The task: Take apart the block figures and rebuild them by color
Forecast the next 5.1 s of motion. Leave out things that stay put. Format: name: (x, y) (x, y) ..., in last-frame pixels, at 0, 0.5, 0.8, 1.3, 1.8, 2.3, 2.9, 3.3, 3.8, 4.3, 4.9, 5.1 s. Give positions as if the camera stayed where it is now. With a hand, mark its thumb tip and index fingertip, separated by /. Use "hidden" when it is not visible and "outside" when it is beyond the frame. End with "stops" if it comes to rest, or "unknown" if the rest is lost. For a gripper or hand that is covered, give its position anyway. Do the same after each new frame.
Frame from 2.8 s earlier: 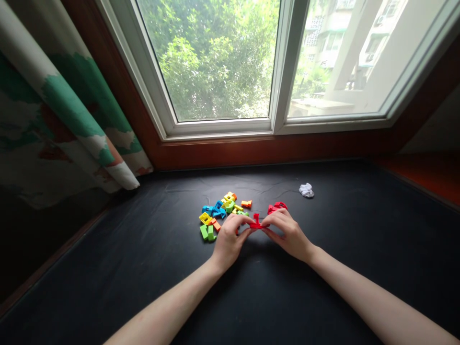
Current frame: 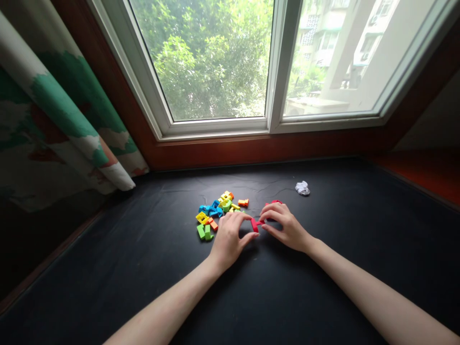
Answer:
red T-shaped block: (256, 224) (267, 215) (268, 233) (268, 232) (269, 229) stops
red square frame block: (268, 208) (268, 208) (268, 208) (268, 208) (271, 218) (271, 220) stops
flat red block: hidden hidden (269, 207) (269, 207) (269, 207) (269, 207) (269, 207) (269, 207) (269, 207) (270, 207) (276, 211) (274, 229)
left hand: (255, 232)/(252, 222) (254, 234)/(256, 230) (257, 239)/(261, 230) (261, 249)/(268, 234) (261, 248)/(272, 237) (259, 246)/(271, 236) (257, 242)/(268, 235) (257, 243)/(271, 234) (254, 243)/(267, 235) (250, 245)/(262, 239) stops
right hand: (263, 224)/(261, 223) (275, 213)/(273, 213) (275, 229)/(273, 228) (274, 227)/(273, 224) (279, 219)/(273, 212) (276, 222)/(270, 217) (275, 221)/(267, 217) (276, 221)/(269, 215) (276, 222)/(271, 211) (280, 215)/(271, 208) (283, 213)/(282, 214) (280, 229)/(279, 228)

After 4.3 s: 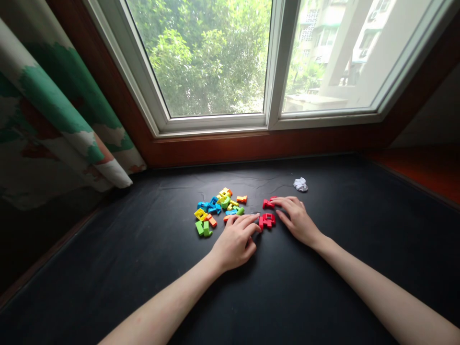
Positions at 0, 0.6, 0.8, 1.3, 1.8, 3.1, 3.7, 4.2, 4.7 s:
flat red block: (268, 203) (274, 207) (272, 225) (272, 226) (267, 236) (269, 238) (285, 208) (287, 211) (287, 211)
left hand: (248, 241)/(260, 235) (248, 242)/(263, 235) (246, 240)/(262, 233) (251, 237)/(262, 231) (265, 244)/(261, 238) (251, 241)/(268, 238) (255, 240)/(263, 234) (256, 242)/(265, 235) (254, 244)/(270, 234)
right hand: (278, 211)/(269, 205) (281, 209)/(280, 210) (278, 224)/(277, 224) (277, 226)/(276, 225) (271, 235)/(270, 233) (275, 243)/(276, 241) (286, 211)/(290, 212) (279, 207)/(273, 202) (278, 210)/(277, 203)

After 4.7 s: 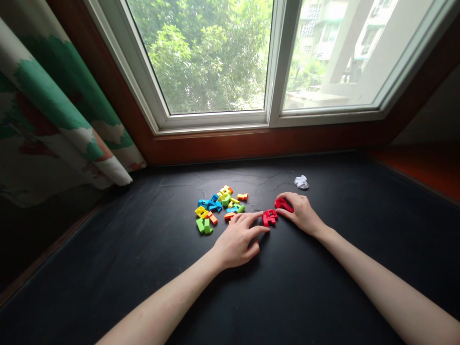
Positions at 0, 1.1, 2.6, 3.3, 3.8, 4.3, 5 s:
flat red block: (287, 207) (287, 207) (288, 207) (275, 207) (271, 208) stops
curved red block: (280, 203) (284, 227) (276, 226) stops
left hand: (255, 241)/(270, 231) (252, 238)/(268, 231) (253, 239)/(268, 231) (262, 248)/(277, 233) (261, 248)/(277, 234) (259, 243)/(271, 235) (250, 236)/(259, 237)
right hand: (278, 207)/(278, 200) (285, 226)/(285, 219) (289, 212)/(292, 208) (278, 207)/(276, 206) (281, 209)/(273, 203) (282, 213)/(273, 202) (278, 229)/(266, 204)

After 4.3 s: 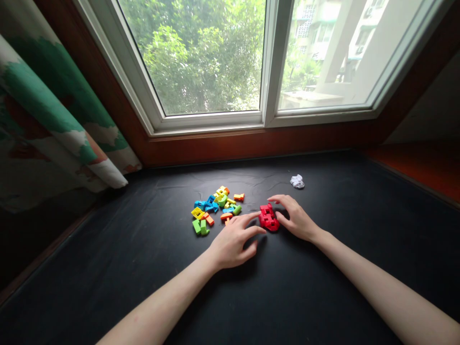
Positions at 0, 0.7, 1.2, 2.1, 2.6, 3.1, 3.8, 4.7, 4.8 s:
red T-shaped block: (266, 220) (265, 220) (268, 220) (311, 203) (315, 191) (313, 181) stops
red square frame block: (267, 214) (267, 214) (269, 214) (313, 198) (317, 187) (313, 177) stops
flat red block: (266, 207) (266, 208) (266, 209) (311, 194) (314, 183) (312, 174) stops
curved red block: (272, 226) (272, 224) (276, 223) (320, 206) (323, 194) (319, 183) stops
left hand: (255, 243)/(267, 234) (246, 236)/(255, 237) (246, 237)/(255, 237) (246, 236)/(255, 237) (246, 236)/(255, 237) (246, 236)/(256, 236) (247, 237)/(256, 238) (238, 219)/(241, 221) (242, 221)/(244, 224)
right hand: (278, 212)/(269, 202) (274, 229)/(262, 204) (277, 229)/(260, 208) (318, 211)/(307, 195) (323, 198)/(314, 186) (320, 186)/(312, 178) (281, 191)/(277, 193) (259, 214)/(253, 217) (259, 214)/(252, 215)

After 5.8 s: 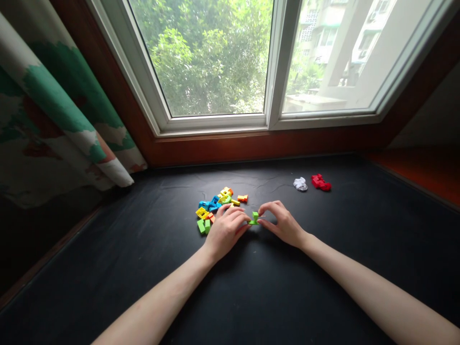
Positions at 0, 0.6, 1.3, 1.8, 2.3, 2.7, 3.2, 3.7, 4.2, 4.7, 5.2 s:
green T-shaped block: (254, 218) (254, 224) (266, 201) stops
green square frame block: (226, 199) (226, 199) (226, 199) (226, 199) (226, 199) (227, 199) (233, 197) (247, 213) (253, 216) stops
left hand: (250, 224)/(251, 223) (250, 224)/(252, 223) (250, 224)/(252, 222) (250, 224)/(252, 224) (240, 215)/(244, 211) (233, 210)/(234, 203) (233, 208)/(237, 201) (246, 219)/(244, 214) (249, 224)/(246, 215) stops
right hand: (260, 218)/(259, 215) (257, 224)/(256, 221) (272, 201)/(271, 203) (273, 202)/(272, 202) (275, 203)/(271, 199) (276, 203)/(272, 199) (277, 202)/(273, 196) (258, 221)/(252, 211) (257, 220)/(254, 215) (257, 221)/(255, 216) (257, 224)/(254, 218)

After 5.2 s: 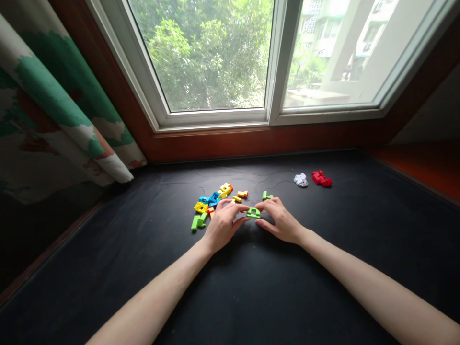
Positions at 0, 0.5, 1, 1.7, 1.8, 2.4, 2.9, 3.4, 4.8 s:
green square frame block: (254, 213) (270, 190) (275, 192) stops
flat green block: (195, 222) (195, 222) (195, 222) (195, 222) (192, 221) (196, 222) (191, 215) (239, 223) (247, 221)
left hand: (248, 216)/(249, 211) (246, 214)/(248, 207) (247, 217)/(252, 214) (204, 219)/(195, 215) (204, 222)/(194, 219) (211, 223)/(212, 220) (205, 214)/(209, 209) (242, 223)/(245, 211) (247, 224)/(248, 221)
right hand: (257, 220)/(254, 213) (274, 195)/(272, 190) (278, 195)/(276, 191) (281, 194)/(278, 189) (281, 194)/(278, 189) (281, 195)/(278, 190) (282, 194)/(277, 190) (254, 224)/(249, 221) (258, 222)/(256, 220)

